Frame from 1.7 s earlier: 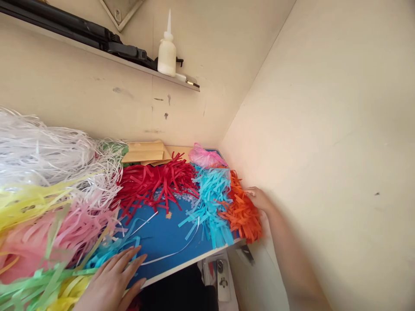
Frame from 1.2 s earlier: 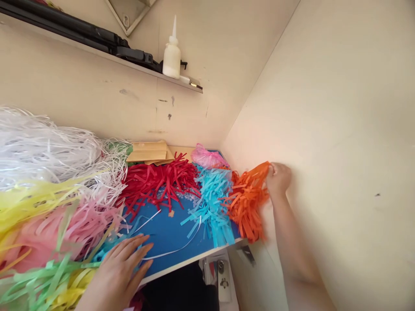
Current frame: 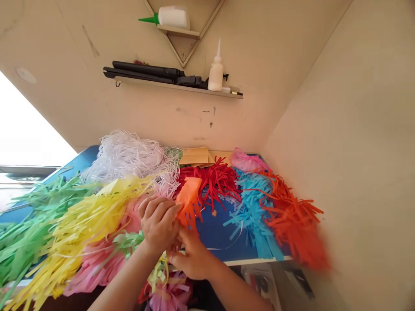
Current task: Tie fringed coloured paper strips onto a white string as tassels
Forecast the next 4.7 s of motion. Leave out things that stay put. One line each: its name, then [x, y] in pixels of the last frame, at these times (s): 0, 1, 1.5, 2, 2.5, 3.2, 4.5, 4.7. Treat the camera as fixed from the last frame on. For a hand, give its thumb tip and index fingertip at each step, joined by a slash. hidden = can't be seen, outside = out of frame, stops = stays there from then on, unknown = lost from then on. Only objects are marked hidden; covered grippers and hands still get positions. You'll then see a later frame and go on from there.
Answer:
orange fringed paper strip: [189, 199] [214, 216] [204, 227] [210, 227] [210, 228] [214, 228] [210, 223] [210, 223]
left hand: [174, 208]/[183, 207] [189, 222]/[200, 222] [186, 229]/[196, 224] [203, 235]/[208, 233] [201, 219]/[196, 224] [204, 218]/[203, 219] [202, 220]/[200, 224] [202, 217]/[199, 224]
right hand: [171, 252]/[167, 241] [241, 210]/[239, 200] [217, 234]/[205, 226] [219, 234]/[212, 232] [222, 226]/[224, 230] [230, 222]/[230, 219] [222, 220]/[224, 225] [222, 219]/[225, 225]

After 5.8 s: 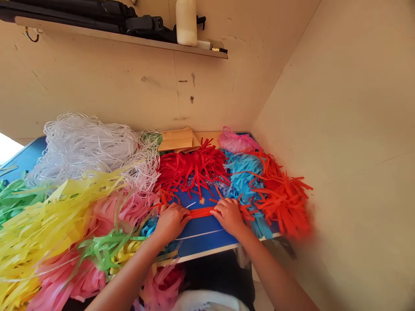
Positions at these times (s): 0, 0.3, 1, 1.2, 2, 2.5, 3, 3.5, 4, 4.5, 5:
right hand: [211, 210]/[215, 213] [211, 208]/[216, 213] [210, 211]/[210, 213] [204, 213]/[205, 210] [211, 207]/[214, 211] [210, 209]/[211, 210] [203, 211]/[202, 210] [208, 210]/[209, 210] [205, 209]/[206, 212] [202, 210]/[205, 211] [200, 213]/[202, 212]

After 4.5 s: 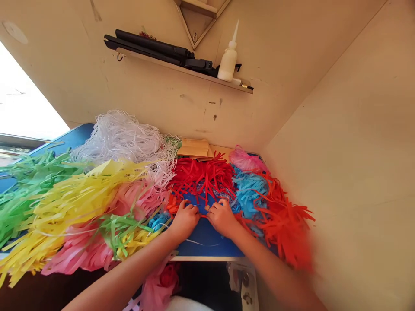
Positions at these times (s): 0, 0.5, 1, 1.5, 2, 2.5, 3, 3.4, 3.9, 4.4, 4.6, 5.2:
orange fringed paper strip: [203, 216] [201, 217] [199, 230] [206, 255] [201, 246] [207, 259] [198, 277] [187, 263] [179, 266] [180, 267] [184, 258] [183, 261]
left hand: [199, 216]/[200, 219] [198, 215]/[197, 218] [198, 231]/[196, 232] [200, 250]/[209, 251] [196, 243]/[197, 251] [198, 257]/[205, 255] [200, 249]/[204, 250] [196, 240]/[198, 244] [197, 230]/[195, 236] [196, 238]/[198, 244] [194, 241]/[195, 246] [193, 247]/[197, 253]
right hand: [206, 215]/[208, 217] [204, 218]/[205, 217] [201, 237]/[199, 234] [204, 251]/[203, 260] [210, 247]/[203, 250] [211, 243]/[205, 266] [204, 250]/[205, 249] [220, 212]/[219, 214] [218, 217]/[215, 216] [202, 240]/[203, 239] [202, 242]/[201, 243] [202, 248]/[202, 247]

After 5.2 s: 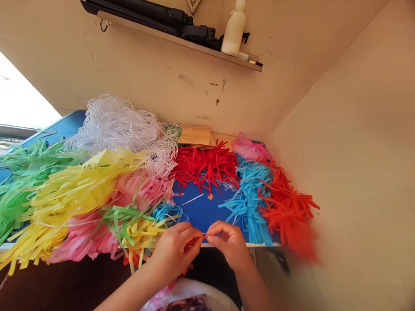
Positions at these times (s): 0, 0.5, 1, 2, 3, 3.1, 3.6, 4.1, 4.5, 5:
orange fringed paper strip: [188, 251] [187, 252] [187, 255] [181, 269] [184, 268] [185, 268] [186, 263] [189, 253] [184, 253] [186, 255]
white string: [205, 234] [206, 234] [203, 233] [202, 233] [202, 232] [202, 232] [213, 233] [204, 227] [200, 220] [200, 224]
left hand: [198, 236]/[202, 242] [202, 236]/[205, 242] [201, 238]/[206, 241] [202, 245]/[202, 241] [198, 241]/[203, 242] [198, 241]/[203, 242] [203, 245]/[199, 250] [195, 227]/[194, 224] [189, 225]/[187, 222] [192, 227]/[189, 225]
right hand: [207, 237]/[207, 237] [209, 238]/[208, 242] [208, 236]/[206, 238] [204, 240]/[204, 241] [205, 240]/[203, 243] [205, 241]/[203, 244] [228, 222]/[230, 230] [214, 225]/[213, 230] [211, 222]/[208, 226] [208, 227]/[206, 232]

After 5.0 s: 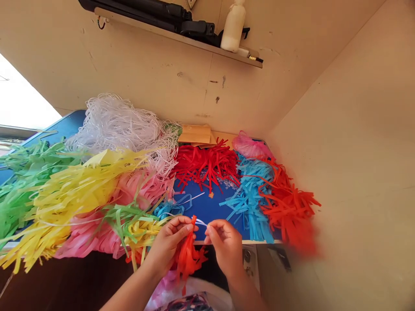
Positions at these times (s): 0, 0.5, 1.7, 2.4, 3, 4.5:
orange fringed paper strip: [187, 252] [188, 263] [148, 218] [138, 230] stops
left hand: [193, 225]/[190, 223] [193, 229]/[189, 214] [178, 215]/[178, 203] [176, 223]/[177, 210] [175, 224]/[175, 211] [182, 216]/[181, 203]
right hand: [209, 224]/[207, 230] [203, 226]/[193, 221] [253, 192]/[247, 190] [253, 184]/[248, 181] [274, 170]/[271, 170] [264, 168]/[263, 164]

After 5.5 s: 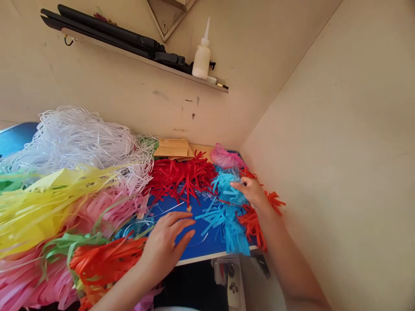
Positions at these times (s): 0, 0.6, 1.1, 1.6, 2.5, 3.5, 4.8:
light blue fringed paper strip: [228, 185] [218, 203] [188, 188] [181, 213] [180, 219] [182, 225] [181, 222]
left hand: [194, 229]/[195, 223] [209, 208]/[209, 207] [155, 194]/[154, 195] [173, 209]/[173, 206] [157, 223]/[177, 201] [172, 230]/[179, 224] [172, 219]/[168, 222]
right hand: [230, 182]/[240, 190] [215, 203]/[223, 215] [247, 176]/[246, 184] [179, 220]/[181, 219] unknown

